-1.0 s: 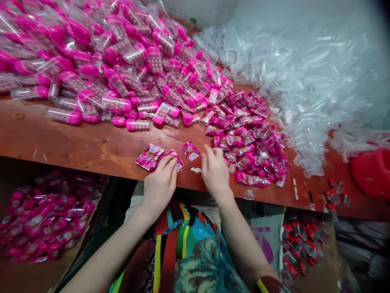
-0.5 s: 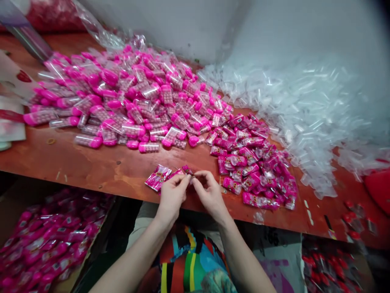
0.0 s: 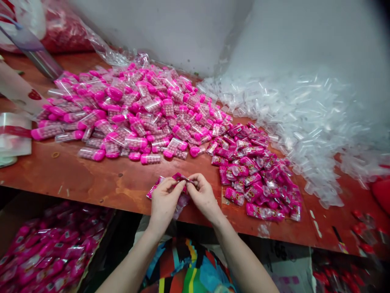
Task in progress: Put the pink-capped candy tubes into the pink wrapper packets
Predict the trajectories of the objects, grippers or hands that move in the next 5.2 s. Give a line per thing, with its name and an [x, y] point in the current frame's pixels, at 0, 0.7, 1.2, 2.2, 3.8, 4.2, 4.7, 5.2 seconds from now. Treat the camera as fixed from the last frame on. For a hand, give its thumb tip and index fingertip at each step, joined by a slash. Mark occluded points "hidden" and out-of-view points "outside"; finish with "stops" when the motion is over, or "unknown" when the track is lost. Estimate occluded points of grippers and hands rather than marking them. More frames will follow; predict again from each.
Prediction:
pink wrapper packet: [184, 181] [171, 174] [199, 194] [199, 203] [200, 191] [198, 195] [203, 199] [202, 201]
pink-capped candy tube: [198, 150] [197, 157] [215, 194] [216, 203] [206, 207] [203, 208] [206, 205] [204, 204]
right hand: [187, 183]/[187, 181] [199, 160]/[198, 156] [210, 196]/[212, 198] [224, 197]/[209, 194] [209, 212]/[210, 198] [206, 214]/[208, 201] [211, 211]/[211, 200] [210, 213]/[206, 201]

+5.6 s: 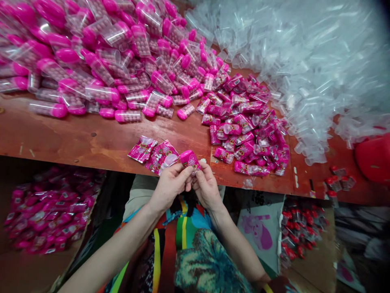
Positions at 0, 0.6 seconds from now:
left hand: [194, 167]/[192, 176] [184, 158]/[183, 151]

